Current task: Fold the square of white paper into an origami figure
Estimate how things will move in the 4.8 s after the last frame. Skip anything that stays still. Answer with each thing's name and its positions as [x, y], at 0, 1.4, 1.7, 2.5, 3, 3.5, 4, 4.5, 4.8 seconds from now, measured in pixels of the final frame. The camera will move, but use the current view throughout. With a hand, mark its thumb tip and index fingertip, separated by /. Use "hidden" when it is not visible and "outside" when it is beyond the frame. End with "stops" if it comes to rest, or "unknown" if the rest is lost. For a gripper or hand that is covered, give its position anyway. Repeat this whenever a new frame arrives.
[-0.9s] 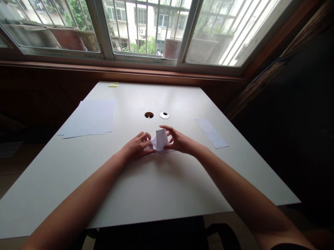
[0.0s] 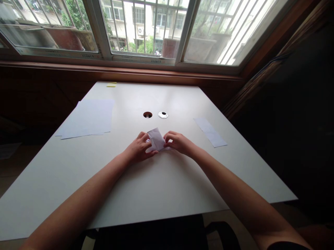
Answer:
left hand: [156, 152]/[155, 147] [160, 156]/[161, 145] [157, 154]/[156, 150] [157, 158]/[158, 150] [157, 159]/[158, 152] [150, 151]/[151, 145] [146, 146]/[145, 147] stops
right hand: [165, 146]/[167, 145] [165, 150]/[160, 149] [167, 152]/[160, 150] [170, 151]/[166, 151] [170, 140]/[157, 141] [170, 141]/[169, 143] [175, 143]/[177, 144] [179, 141]/[172, 141] [177, 134]/[176, 137]

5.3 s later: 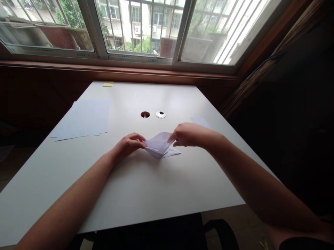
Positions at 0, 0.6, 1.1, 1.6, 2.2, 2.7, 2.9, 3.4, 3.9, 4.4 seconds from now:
left hand: [144, 148]/[147, 148] [142, 143]/[144, 144] [143, 146]/[144, 145] [144, 146]/[147, 144] [146, 145]/[146, 145] [146, 145]/[150, 142] [146, 145]/[150, 141] [144, 145]/[155, 138] stops
right hand: [177, 144]/[170, 144] [173, 143]/[172, 143] [171, 143]/[171, 144] [165, 144]/[167, 144] [164, 135]/[168, 137] [167, 142]/[170, 143] [164, 143]/[166, 144] [166, 139]/[169, 142] [168, 141]/[171, 144] [169, 142]/[170, 144]

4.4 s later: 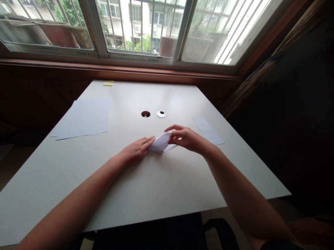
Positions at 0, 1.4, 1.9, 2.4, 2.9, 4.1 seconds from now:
folded white origami paper: [161, 143] [155, 139] [154, 139] [155, 138] [158, 138] [158, 139]
left hand: [147, 149]/[157, 139] [155, 150]/[147, 135] [155, 151]/[147, 135] [155, 151]/[148, 136] [153, 150]/[151, 137] [150, 156]/[155, 147]
right hand: [170, 142]/[170, 144] [160, 150]/[163, 137] [160, 146]/[159, 135] [160, 144]/[155, 142] [162, 144]/[155, 134] [162, 145]/[161, 137]

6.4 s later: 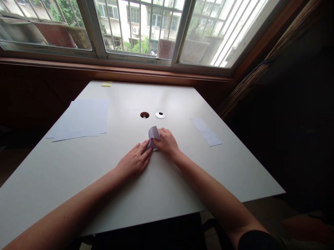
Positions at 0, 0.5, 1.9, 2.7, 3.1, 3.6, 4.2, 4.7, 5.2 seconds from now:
folded white origami paper: [153, 136] [155, 139] [154, 140] [147, 139] [147, 139] [147, 140] [148, 137] [148, 136] [156, 139]
left hand: [149, 158]/[153, 148] [152, 163]/[152, 148] [144, 152]/[147, 147] [146, 153]/[149, 148] [148, 154]/[149, 149] [150, 154]/[152, 141] [147, 155]/[157, 147] [145, 154]/[154, 146] [141, 155]/[142, 147]
right hand: [154, 138]/[155, 136] [156, 134]/[157, 134] [161, 141]/[160, 129] [155, 148]/[154, 148] [155, 149]/[154, 149] [156, 150]/[152, 148] [162, 142]/[158, 140] [161, 143]/[159, 138] [173, 132]/[171, 130]

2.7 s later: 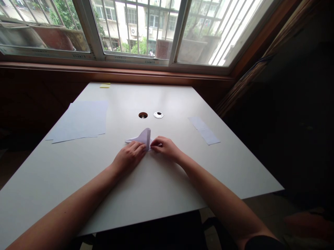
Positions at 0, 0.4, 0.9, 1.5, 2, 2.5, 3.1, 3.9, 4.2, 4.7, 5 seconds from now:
folded white origami paper: [145, 139] [144, 139] [144, 139] [145, 137] [145, 136] [153, 138] [144, 148] [144, 150] [146, 149] stops
left hand: [144, 153]/[146, 148] [146, 153]/[146, 148] [147, 154]/[149, 141] [144, 155]/[154, 146] [142, 153]/[151, 146] [138, 155]/[138, 147] [138, 145]/[137, 134] [140, 146]/[140, 135] [139, 149]/[141, 139] [144, 153]/[143, 137] [144, 152]/[143, 138]
right hand: [153, 148]/[151, 148] [153, 149]/[151, 148] [153, 149]/[150, 148] [158, 141]/[155, 140] [158, 143]/[156, 138] [169, 131]/[168, 130] [156, 143]/[150, 139] [149, 147]/[147, 144] [152, 144]/[151, 141] [151, 149]/[151, 143] [149, 153]/[151, 139]

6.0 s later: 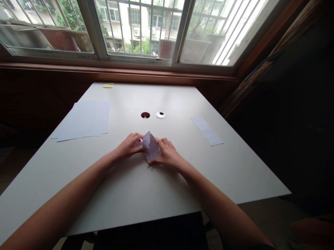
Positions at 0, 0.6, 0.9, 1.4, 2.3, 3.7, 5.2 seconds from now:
folded white origami paper: [150, 148] [150, 147] [150, 148] [151, 148] [152, 149] [151, 156] [155, 158]
left hand: [147, 149]/[147, 141] [148, 143]/[149, 139] [151, 142]/[155, 135] [153, 132]/[154, 131] [149, 138]/[153, 132] [154, 141]/[156, 142] [155, 141]/[157, 142]
right hand: [150, 164]/[153, 138] [151, 164]/[153, 137] [151, 164]/[153, 137] [151, 165]/[153, 137] [151, 165]/[154, 137] [153, 148]/[154, 144] [156, 147]/[156, 146]

